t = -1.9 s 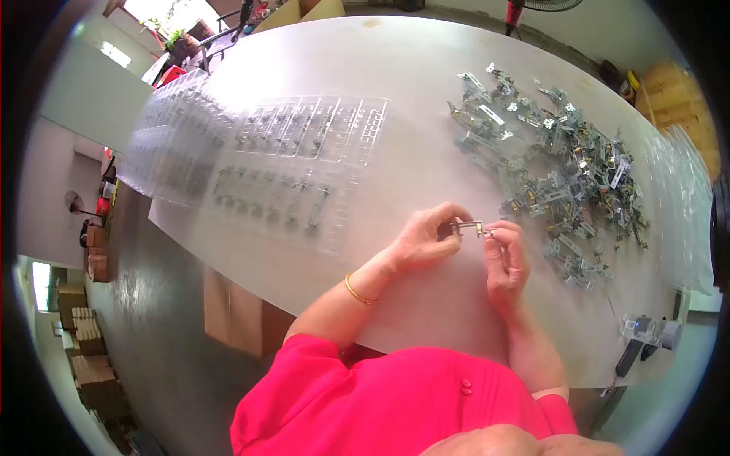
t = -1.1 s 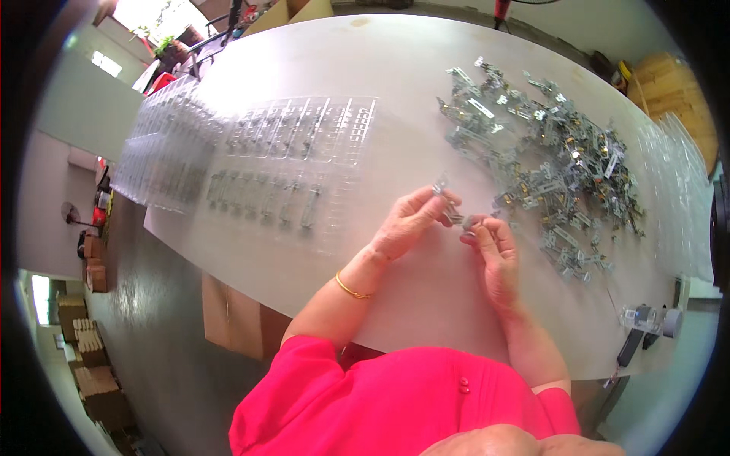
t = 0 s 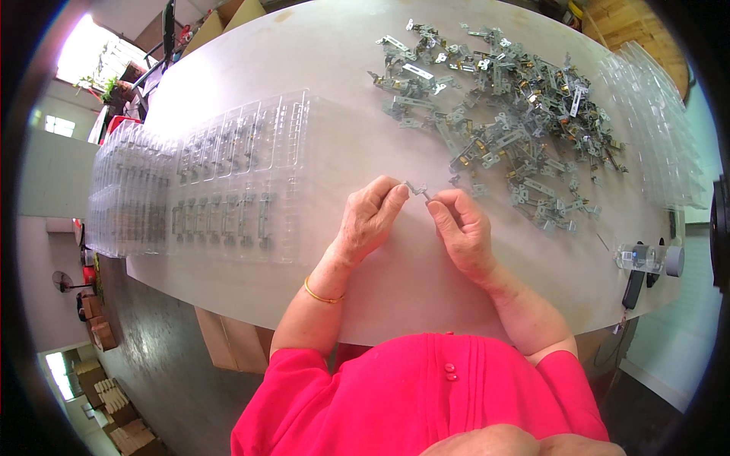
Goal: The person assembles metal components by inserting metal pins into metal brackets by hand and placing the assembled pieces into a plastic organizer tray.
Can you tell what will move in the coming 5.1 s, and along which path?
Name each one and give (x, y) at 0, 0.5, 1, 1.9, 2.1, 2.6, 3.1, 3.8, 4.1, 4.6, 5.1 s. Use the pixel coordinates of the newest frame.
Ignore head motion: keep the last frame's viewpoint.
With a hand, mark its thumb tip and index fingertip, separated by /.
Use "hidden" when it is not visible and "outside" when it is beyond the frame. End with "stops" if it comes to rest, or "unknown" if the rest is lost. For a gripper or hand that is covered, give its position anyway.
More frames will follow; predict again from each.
metal hinge bracket: (406, 188) (412, 193) (419, 205) (409, 191) (413, 195) (420, 209) (420, 210) (411, 199) (410, 196) (410, 195) (412, 202)
thin metal pin: (428, 197) (432, 194) (440, 191) (431, 192) (428, 190) (433, 195) (451, 203) (431, 202) (435, 197) (434, 192) (428, 203)
left hand: (402, 187)/(401, 195) (410, 195)/(405, 197) (420, 209)/(411, 208) (404, 189)/(405, 203) (409, 194)/(407, 206) (418, 207)/(409, 216) (421, 207)/(416, 218) (403, 189)/(412, 212) (396, 198)/(413, 210) (399, 191)/(415, 201) (404, 193)/(421, 209)
right hand: (431, 208)/(433, 209) (434, 205)/(436, 195) (440, 203)/(443, 196) (435, 202)/(436, 195) (439, 200)/(432, 194) (440, 197)/(431, 198) (461, 191)/(454, 190) (435, 211)/(439, 207) (439, 205)/(442, 203) (441, 202)/(443, 196) (436, 210)/(437, 206)

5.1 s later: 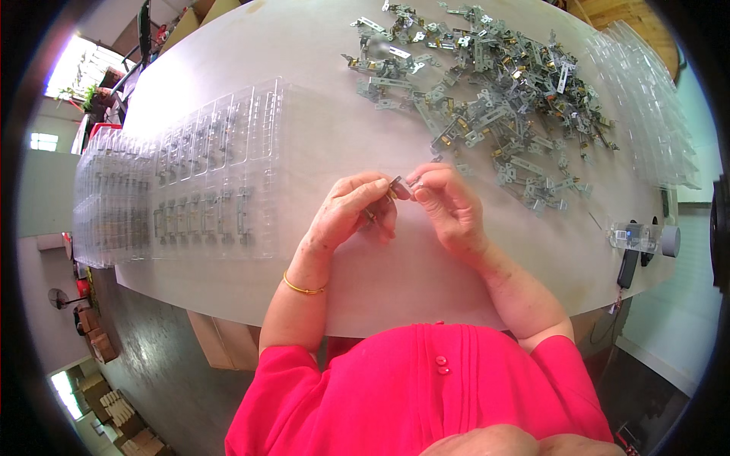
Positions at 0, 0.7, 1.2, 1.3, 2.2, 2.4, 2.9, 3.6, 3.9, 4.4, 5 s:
metal hinge bracket: (392, 187) (384, 172) (389, 179) (389, 178) (389, 187) (401, 196) (391, 183) (391, 177) (395, 183) (382, 174) (380, 182)
thin metal pin: (409, 187) (413, 176) (406, 177) (407, 176) (403, 186) (426, 178) (415, 175) (409, 176) (417, 181) (413, 168) (405, 179)
left hand: (383, 178)/(403, 194) (373, 171)/(390, 158) (386, 177)/(388, 194) (387, 177)/(388, 195) (395, 192)/(384, 194) (403, 199)/(389, 200) (395, 187)/(388, 196) (391, 175)/(391, 187) (396, 183)/(396, 194) (380, 167)/(386, 191) (382, 182)/(380, 195)
right hand: (418, 194)/(419, 190) (429, 175)/(422, 174) (412, 193)/(412, 192) (412, 192)/(412, 191) (410, 191)/(411, 185) (427, 181)/(431, 180) (418, 182)/(413, 177) (415, 184)/(410, 174) (422, 187)/(416, 180) (418, 180)/(414, 169) (414, 187)/(409, 175)

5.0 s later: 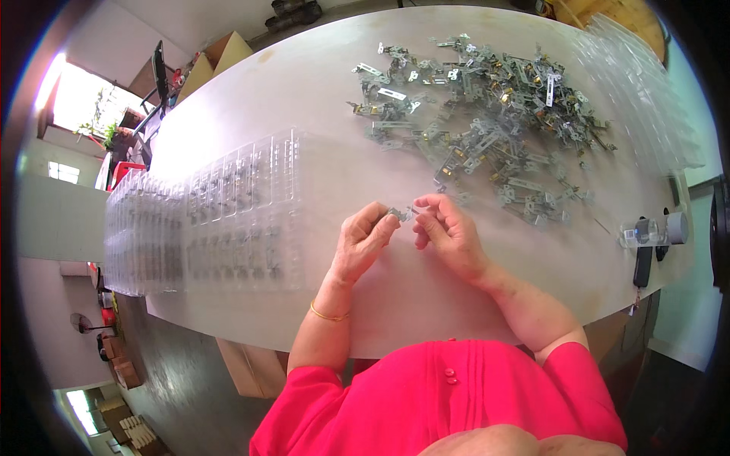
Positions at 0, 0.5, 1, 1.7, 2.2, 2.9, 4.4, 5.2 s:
metal hinge bracket: (391, 215) (408, 226) (403, 216) (414, 230) (397, 198) (399, 211) (409, 224) (396, 205)
thin metal pin: (413, 211) (409, 215) (412, 210) (426, 201) (416, 200) (417, 208) (436, 189) (446, 180)
left hand: (392, 216)/(393, 228) (403, 230)/(396, 234) (400, 222)/(392, 224) (413, 240)/(419, 226) (401, 218)/(403, 199) (404, 226)/(404, 202) (411, 233)/(418, 216) (409, 210)/(400, 201)
right hand: (421, 217)/(416, 207) (420, 218)/(409, 215) (417, 218)/(413, 213) (431, 210)/(424, 207) (425, 213)/(422, 207) (424, 215)/(427, 211) (442, 200)/(437, 199) (447, 194)/(442, 188)

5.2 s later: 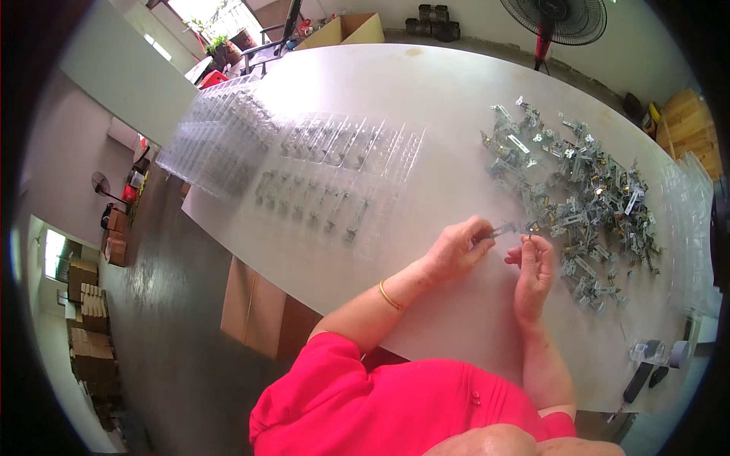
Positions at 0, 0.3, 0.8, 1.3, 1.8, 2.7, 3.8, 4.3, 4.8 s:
metal hinge bracket: (500, 231) (479, 211) (377, 147) (374, 148) (379, 148) (389, 149) stops
thin metal pin: (530, 234) (515, 238) (503, 238) (499, 240) (494, 237) (481, 247) (471, 252) (471, 252) (495, 230)
metal hinge bracket with brass fitting: hidden hidden hidden hidden hidden hidden (523, 227) (511, 207) (471, 211)
left hand: (490, 244)/(487, 233) (480, 223)/(474, 214) (379, 144)/(372, 145) (378, 152)/(368, 152) (396, 146)/(390, 144) (532, 201)/(530, 198) (528, 211)/(520, 209) (516, 191)/(510, 193) (472, 199)/(470, 202)
right hand: (527, 246)/(524, 239) (516, 247)/(515, 242) (505, 248)/(504, 247) (500, 249)/(501, 247) (498, 250)/(498, 248) (485, 255)/(489, 253) (477, 260)/(476, 258) (478, 261)/(480, 259) (498, 241)/(495, 240)

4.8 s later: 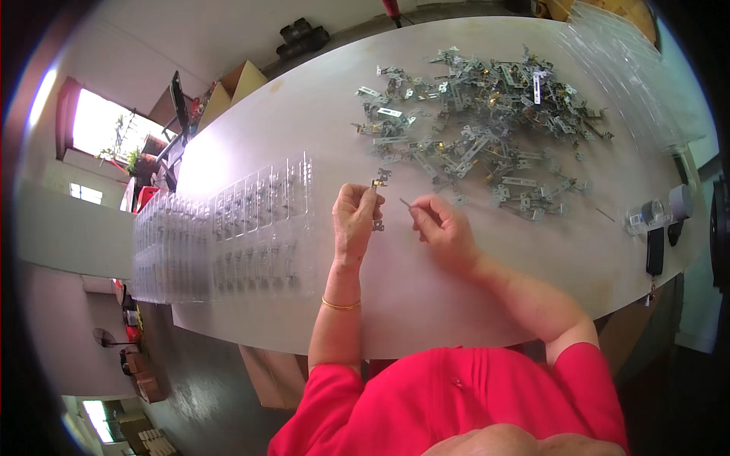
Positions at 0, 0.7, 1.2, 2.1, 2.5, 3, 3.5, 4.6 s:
thin metal pin: (406, 204) (386, 184) (389, 183) (391, 183) (395, 184) (393, 178) (391, 184) (398, 193)
left hand: (371, 190)/(373, 192) (363, 193)/(365, 192) (364, 195)/(366, 194) (379, 198)/(377, 195) (384, 198)/(382, 195) (362, 191)/(366, 190) (365, 193)/(367, 191) (387, 200)/(386, 197)
right hand: (414, 212)/(413, 212) (392, 189)/(393, 187) (395, 188)/(397, 187) (400, 186)/(397, 182) (402, 187)/(401, 186) (401, 182)/(404, 181) (397, 189)/(400, 188) (406, 185)/(402, 187)

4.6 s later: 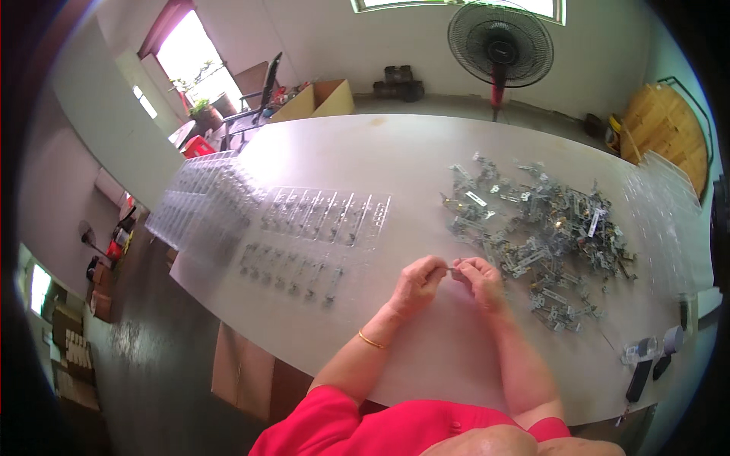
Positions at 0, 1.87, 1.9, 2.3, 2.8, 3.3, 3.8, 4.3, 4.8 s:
metal hinge bracket with brass fitting: (443, 270) (422, 254) (423, 255) (434, 260) (436, 262) (439, 271) (427, 261) (432, 262) (443, 268)
left hand: (442, 271)/(443, 267) (423, 250)/(433, 247) (424, 250)/(434, 248) (432, 258)/(438, 255) (431, 260)/(434, 254) (444, 270)/(445, 263) (426, 253)/(435, 254) (430, 259)/(438, 258) (440, 269)/(442, 263)

